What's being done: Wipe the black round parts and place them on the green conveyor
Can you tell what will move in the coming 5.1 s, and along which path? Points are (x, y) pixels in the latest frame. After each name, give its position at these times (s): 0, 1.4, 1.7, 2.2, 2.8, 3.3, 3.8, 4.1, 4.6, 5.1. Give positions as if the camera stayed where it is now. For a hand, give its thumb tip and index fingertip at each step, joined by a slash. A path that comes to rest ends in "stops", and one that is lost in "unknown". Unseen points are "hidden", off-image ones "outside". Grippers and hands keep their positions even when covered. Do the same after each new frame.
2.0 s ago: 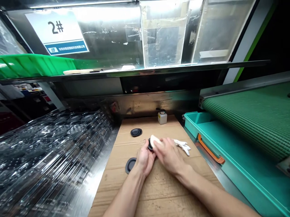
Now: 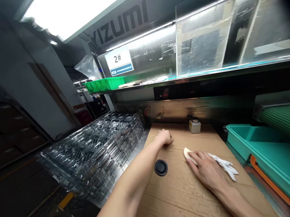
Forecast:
white half-round sponge: (188, 154) (191, 153) (191, 152) (199, 151) (202, 153) (196, 151) (188, 149) stops
black round part: (170, 138) (160, 136) (160, 136) (160, 136) (160, 136) (162, 132) (178, 150) (186, 156) stops
left hand: (175, 142)/(170, 136) (158, 167)/(164, 150) (160, 164)/(160, 146) unknown
right hand: (190, 160)/(188, 155) (189, 158)/(189, 155) (189, 157)/(190, 155) (190, 155)/(193, 151) (192, 156)/(193, 152) (191, 156)/(191, 151) (198, 153)/(198, 140) (185, 167)/(191, 144) (185, 166)/(195, 144) (186, 163)/(192, 159)

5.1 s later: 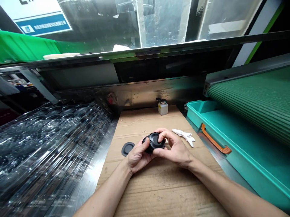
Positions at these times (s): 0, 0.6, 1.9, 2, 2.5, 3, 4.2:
white half-round sponge: (166, 142) (166, 142) (166, 142) (166, 142) (166, 142) (162, 136) (161, 136)
black round part: (156, 141) (160, 134) (162, 135) (166, 131) (160, 131) (144, 137) (127, 123)
black round part: (148, 145) (153, 143) (151, 145) (151, 145) (151, 145) hidden hidden
left hand: (149, 139)/(157, 136) (146, 138)/(156, 137) (143, 133)/(161, 137) (140, 131)/(162, 138) (140, 132)/(160, 134) (142, 125)/(147, 125) (168, 147)/(167, 149)
right hand: (156, 150)/(161, 144) (166, 136)/(163, 133) (165, 137)/(166, 135) (169, 130)/(169, 131) (163, 137)/(166, 132) (161, 138)/(162, 133) (163, 141)/(163, 135)

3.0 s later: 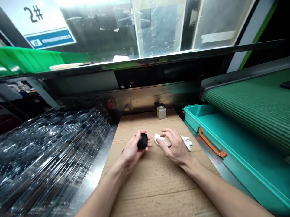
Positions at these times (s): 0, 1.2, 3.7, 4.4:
black round part: (143, 141) (127, 128) stops
black round part: (286, 85) (286, 85) (250, 83) (152, 137)
left hand: (140, 130)/(145, 129) (166, 151)/(166, 153) (267, 72)/(251, 73) (147, 133)/(156, 128)
right hand: (159, 142)/(160, 137) (161, 145)/(161, 139) (159, 144)/(161, 138) (160, 146)/(160, 143)

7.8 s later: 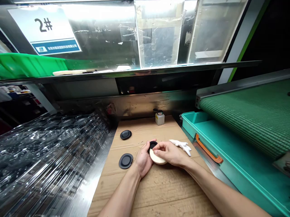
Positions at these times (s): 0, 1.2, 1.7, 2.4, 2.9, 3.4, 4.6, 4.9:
white half-round sponge: (157, 157) (153, 146) (160, 138) (164, 144) (163, 146) (159, 152) (155, 149) (165, 143)
black round part: (154, 145) (152, 151) (156, 147) (148, 149) (148, 149) hidden hidden (151, 147)
left hand: (150, 142)/(156, 140) (151, 142)/(158, 140) (152, 141)/(158, 140) (143, 142)/(154, 145) (143, 141)/(155, 143) (150, 140)/(160, 142) (154, 141)/(160, 141) (146, 140)/(154, 139)
right hand: (156, 152)/(154, 152) (156, 143)/(155, 144) (162, 139)/(161, 141) (165, 142)/(164, 140) (164, 144)/(164, 143) (159, 146)/(156, 148) (159, 143)/(160, 145) (167, 139)/(168, 141)

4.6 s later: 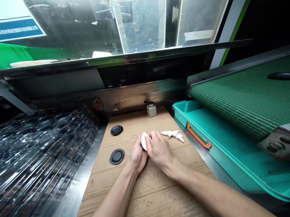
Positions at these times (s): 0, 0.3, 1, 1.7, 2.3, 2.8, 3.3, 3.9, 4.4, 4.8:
white half-round sponge: (145, 141) (155, 135) (151, 143) (156, 144) hidden hidden hidden (154, 143) (138, 144) (136, 138)
white cloth glove: (174, 134) (174, 134) (174, 134) (161, 129) (152, 141) (153, 140) (155, 141) (180, 140) stops
black round part: hidden (141, 140) (137, 138) (137, 138) (148, 148) (152, 151) (155, 154) (139, 144) (139, 137) (139, 134)
left hand: (143, 134)/(150, 133) (135, 134)/(143, 132) (131, 134)/(140, 131) (131, 132)/(140, 130) (142, 134)/(154, 145) (147, 136)/(158, 147) (152, 138)/(160, 154) (132, 133)/(147, 135) (133, 132)/(145, 131) (133, 133)/(141, 127)
right hand: (148, 135)/(150, 137) (157, 130)/(158, 132) (153, 138)/(156, 141) (163, 130)/(161, 129) (150, 142)/(148, 142) (154, 144)/(155, 146) (154, 145)/(157, 148) (150, 148)/(150, 142) (139, 154)/(133, 146) (141, 152)/(133, 144)

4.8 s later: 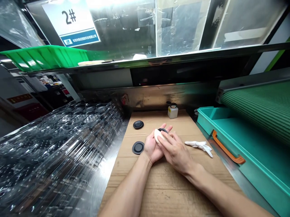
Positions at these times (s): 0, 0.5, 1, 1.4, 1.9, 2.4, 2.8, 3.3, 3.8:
white half-round sponge: (158, 136) (165, 134) (168, 132) (162, 140) (170, 138) stops
black round part: (163, 132) (158, 137) (161, 137) (160, 137) (140, 132) (136, 149) (138, 147) (142, 148) (139, 150)
left hand: (157, 130)/(165, 125) (153, 130)/(161, 127) (156, 130)/(163, 129) (156, 130)/(163, 129) (140, 122)/(141, 123) (140, 147)/(141, 140) (141, 147)/(143, 140) (144, 156)/(149, 141) (144, 156)/(144, 139)
right hand: (163, 149)/(157, 139) (164, 145)/(162, 135) (167, 139)/(166, 133) (166, 146)/(162, 138) (171, 144)/(169, 141) stops

